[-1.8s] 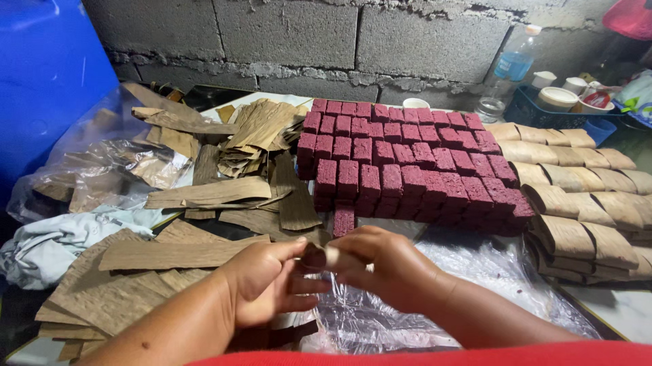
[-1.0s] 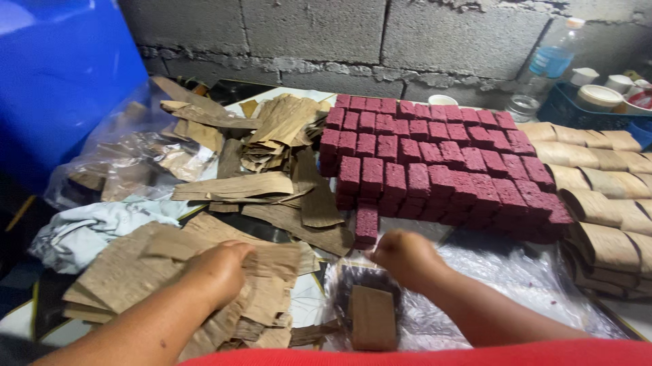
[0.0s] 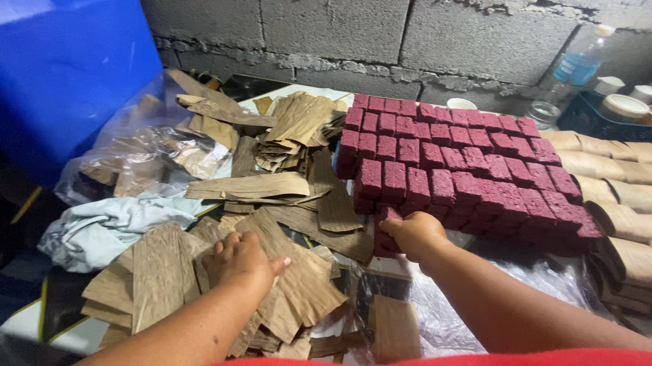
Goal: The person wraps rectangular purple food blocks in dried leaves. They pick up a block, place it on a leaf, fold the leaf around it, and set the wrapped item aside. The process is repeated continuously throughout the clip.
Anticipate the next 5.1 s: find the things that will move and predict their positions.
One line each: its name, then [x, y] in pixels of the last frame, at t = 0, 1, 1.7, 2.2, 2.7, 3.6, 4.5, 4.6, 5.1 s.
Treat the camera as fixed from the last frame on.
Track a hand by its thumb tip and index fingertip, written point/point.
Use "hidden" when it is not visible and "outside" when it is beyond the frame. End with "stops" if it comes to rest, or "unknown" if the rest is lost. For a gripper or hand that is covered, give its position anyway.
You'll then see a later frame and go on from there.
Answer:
dried leaf strip: [290, 266] [363, 230] [338, 185] [372, 205] [394, 266] [462, 275] [440, 324] stops
purple food block: [388, 219] [366, 200] [347, 208] [372, 203] hidden hidden hidden hidden hidden
left hand: [286, 263]/[251, 238] [338, 196]/[363, 198] [309, 160]/[364, 197] [371, 222]/[379, 208] [395, 245]/[400, 233] [433, 332]/[401, 259] [364, 285]/[365, 260] [311, 262]/[329, 248] [232, 262]/[256, 244]
right hand: [383, 224]/[393, 242] [355, 220]/[384, 194] [367, 250]/[368, 232] [379, 218]/[393, 168] [396, 252]/[387, 234] [469, 271]/[454, 255] [435, 292]/[438, 275] [431, 281]/[432, 269] [401, 264]/[411, 250]

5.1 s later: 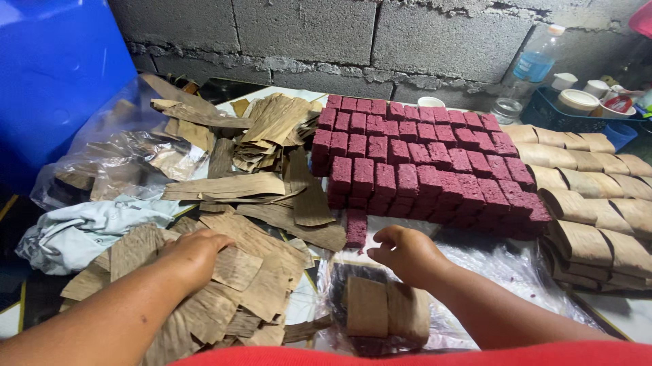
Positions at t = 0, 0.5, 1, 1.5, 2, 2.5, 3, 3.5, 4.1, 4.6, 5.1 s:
purple food block: [356, 228] [356, 228] [357, 225] [357, 224] [355, 224] [355, 219] [352, 222] [351, 207] [301, 186] [293, 189] [303, 203]
dried leaf strip: hidden hidden hidden hidden [267, 264] [259, 259] [262, 254] [238, 172] [291, 208] [291, 214] [291, 227]
left hand: [207, 259]/[231, 241] [220, 264]/[232, 245] [217, 261]/[226, 258] [220, 258]/[228, 262] [252, 249]/[263, 246] [226, 295]/[248, 249] [237, 265]/[246, 252] [237, 172]/[243, 175] [277, 179]/[306, 184] [261, 164]/[313, 173] [291, 189]/[322, 190]
right hand: [369, 254]/[379, 240] [353, 253]/[365, 236] [353, 243]/[371, 222] [350, 223]/[376, 222] [348, 222]/[372, 225] [348, 226]/[366, 238] [347, 234]/[367, 226] [343, 210]/[361, 201] [291, 195]/[315, 174] [291, 206]/[312, 166] [302, 245]/[295, 155]

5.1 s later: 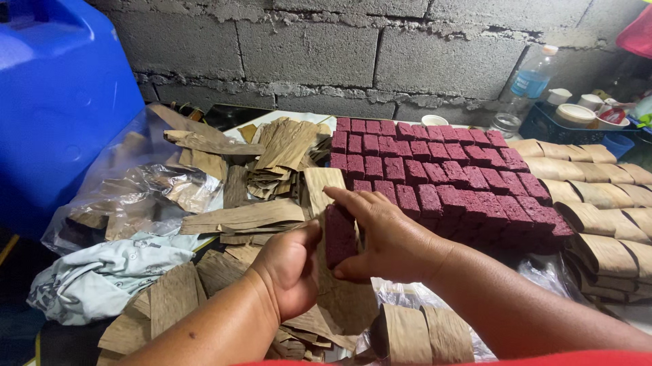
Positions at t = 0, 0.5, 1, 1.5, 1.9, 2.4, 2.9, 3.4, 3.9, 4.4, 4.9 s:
dried leaf strip: [447, 334] [447, 334] [447, 334] [447, 334] [447, 334] [447, 334] [461, 340] [451, 332] stops
purple food block: [340, 234] [325, 222] [340, 212] hidden hidden hidden hidden hidden hidden hidden hidden
dried leaf strip: [331, 259] [325, 245] [337, 223] [390, 234] [432, 273] [496, 276] [511, 344] [500, 339] stops
dried leaf strip: hidden hidden hidden hidden hidden [279, 308] [279, 308] [279, 308] [317, 319] [318, 287] [315, 225]
left hand: [323, 219]/[354, 218] [304, 203]/[340, 208] [307, 191]/[363, 216] [390, 255]/[391, 234] [424, 249]/[427, 247] [443, 261]/[443, 272] outside/[445, 311] [384, 290]/[381, 272] [296, 332]/[305, 287] [303, 298]/[313, 285] [304, 211]/[300, 215]
right hand: [343, 278]/[329, 186] [346, 294]/[337, 180] [356, 243]/[362, 229] [397, 212]/[397, 180] [427, 271]/[417, 258] [488, 289]/[478, 270] [487, 326]/[480, 324] [460, 297]/[468, 291] [420, 285]/[422, 276] [426, 274]/[426, 266] [414, 229]/[417, 189]

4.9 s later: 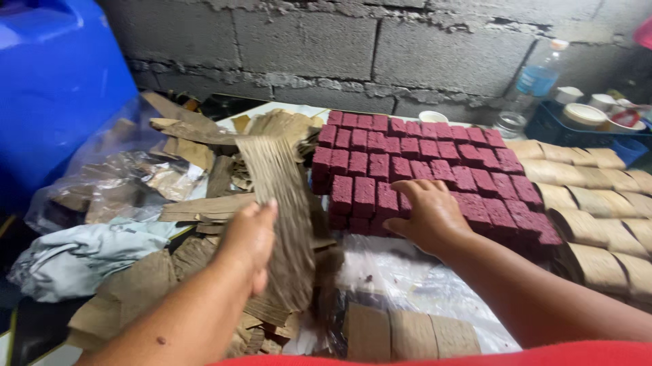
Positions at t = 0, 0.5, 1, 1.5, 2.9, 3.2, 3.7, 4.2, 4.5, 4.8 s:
dried leaf strip: [282, 219] [303, 259] [310, 254] [315, 245] [332, 207] [339, 218] [350, 255] [357, 259] [372, 277] [380, 314]
purple food block: [406, 199] [365, 191] [365, 191] [331, 213] [339, 195] [343, 208] hidden hidden hidden hidden
left hand: [274, 204]/[274, 208] [297, 239]/[313, 249] [301, 230]/[325, 239] [287, 196]/[335, 215] [345, 230]/[350, 211] [351, 246]/[356, 220] [363, 272]/[361, 244] [364, 253]/[373, 254] [356, 238]/[380, 271] [333, 270]/[335, 286]
right hand: [388, 227]/[394, 186] [362, 218]/[364, 170] [364, 217]/[360, 170] [334, 247]/[323, 172] [353, 220]/[385, 179] [356, 216]/[357, 193] [363, 222]/[365, 211] [372, 272]/[361, 251] [375, 302]/[367, 261] [384, 300]/[383, 283]

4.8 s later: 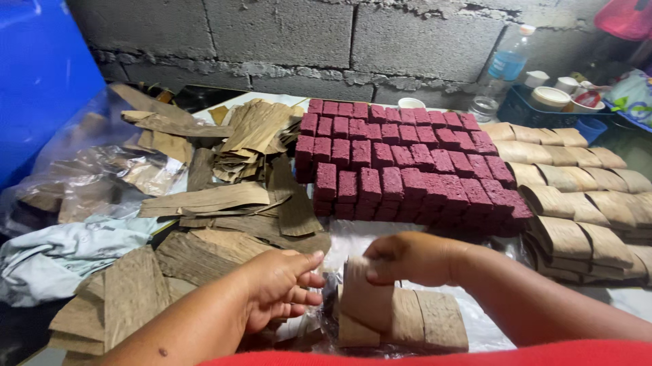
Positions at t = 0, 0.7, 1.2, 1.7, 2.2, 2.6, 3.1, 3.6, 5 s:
dried leaf strip: [199, 259] [240, 277] [251, 277] [293, 215] [271, 226] [267, 223] [284, 214] [285, 211] [351, 242]
purple food block: [326, 179] [326, 179] [326, 179] [324, 175] [323, 171] [328, 171] [286, 185] [277, 184] hidden
left hand: [319, 253]/[322, 269] [229, 292]/[250, 266] [256, 247]/[267, 238] [291, 230]/[294, 228] [274, 230]/[286, 215] [264, 218]/[279, 206] [252, 180]/[302, 192] [226, 157]/[293, 165] [342, 227]/[363, 225]
right hand: [370, 279]/[368, 264] [359, 275]/[354, 259] [351, 251]/[349, 220] [331, 177]/[329, 169] [309, 176]/[349, 148] [318, 175]/[353, 152] [280, 205]/[311, 152] [318, 274]/[295, 178] [366, 277]/[355, 234]

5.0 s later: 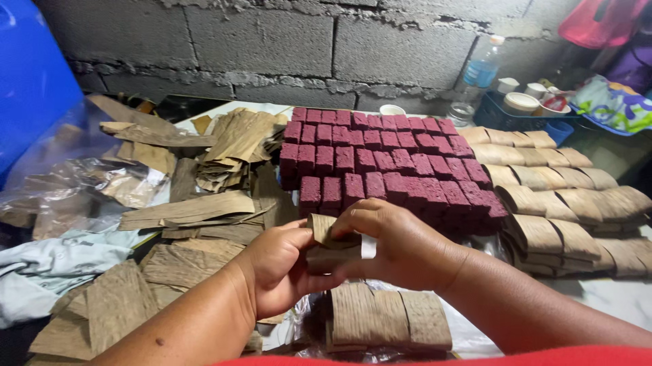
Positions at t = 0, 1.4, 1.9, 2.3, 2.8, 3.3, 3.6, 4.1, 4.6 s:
dried leaf strip: [331, 245] [401, 308] stops
dried leaf strip: [194, 265] [209, 270] [263, 229] [309, 225] [305, 204] [294, 249] [292, 250] [299, 234] [281, 220]
purple food block: [375, 185] [375, 185] [375, 185] [375, 185] [375, 185] [355, 186] [353, 186] [302, 206] [270, 200]
left hand: [321, 231]/[342, 228] [286, 299]/[270, 264] [257, 229]/[258, 241] [270, 207]/[264, 186] [296, 216]/[301, 210] [282, 229]/[289, 234] [276, 232]/[288, 229] [259, 185]/[306, 197] [226, 165]/[283, 176]
right hand: [344, 279]/[333, 237] [373, 264]/[372, 256] [330, 237]/[331, 211] [319, 205]/[318, 205] [351, 206]/[353, 163] [356, 215]/[352, 159] [355, 215]/[351, 159] [306, 248]/[292, 156] [329, 291]/[292, 211]

